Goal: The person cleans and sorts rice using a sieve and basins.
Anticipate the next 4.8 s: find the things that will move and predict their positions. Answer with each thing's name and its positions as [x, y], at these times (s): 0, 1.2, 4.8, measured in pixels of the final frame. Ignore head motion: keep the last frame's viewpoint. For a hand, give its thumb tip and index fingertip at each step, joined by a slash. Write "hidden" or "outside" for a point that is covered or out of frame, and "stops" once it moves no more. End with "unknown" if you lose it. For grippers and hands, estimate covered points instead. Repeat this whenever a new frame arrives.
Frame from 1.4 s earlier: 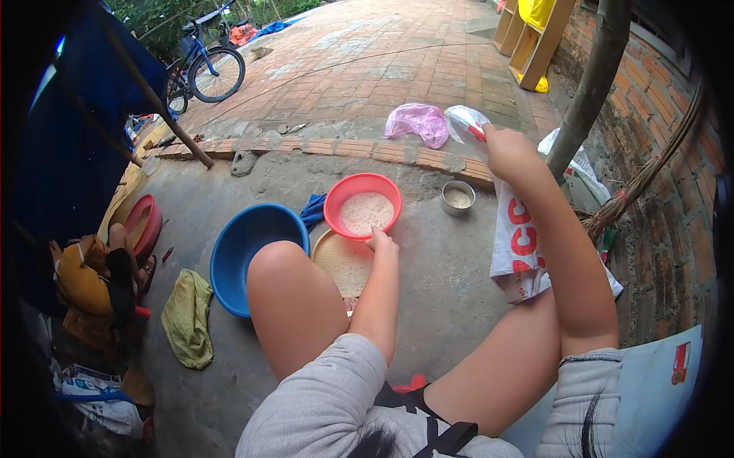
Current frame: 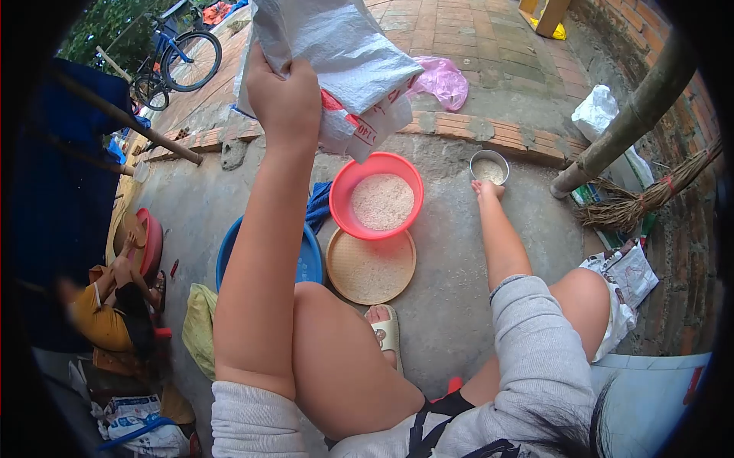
white woven sack with red print: [338, 69] [337, 66] [500, 261]
small metal cup: [490, 169] [361, 208] [361, 208]
left hand: [294, 60]/[281, 38] [241, 61]/[244, 55] [563, 229]/[565, 220]
right hand: [484, 176]/[492, 180] [384, 187]/[385, 178] [580, 347]/[583, 336]

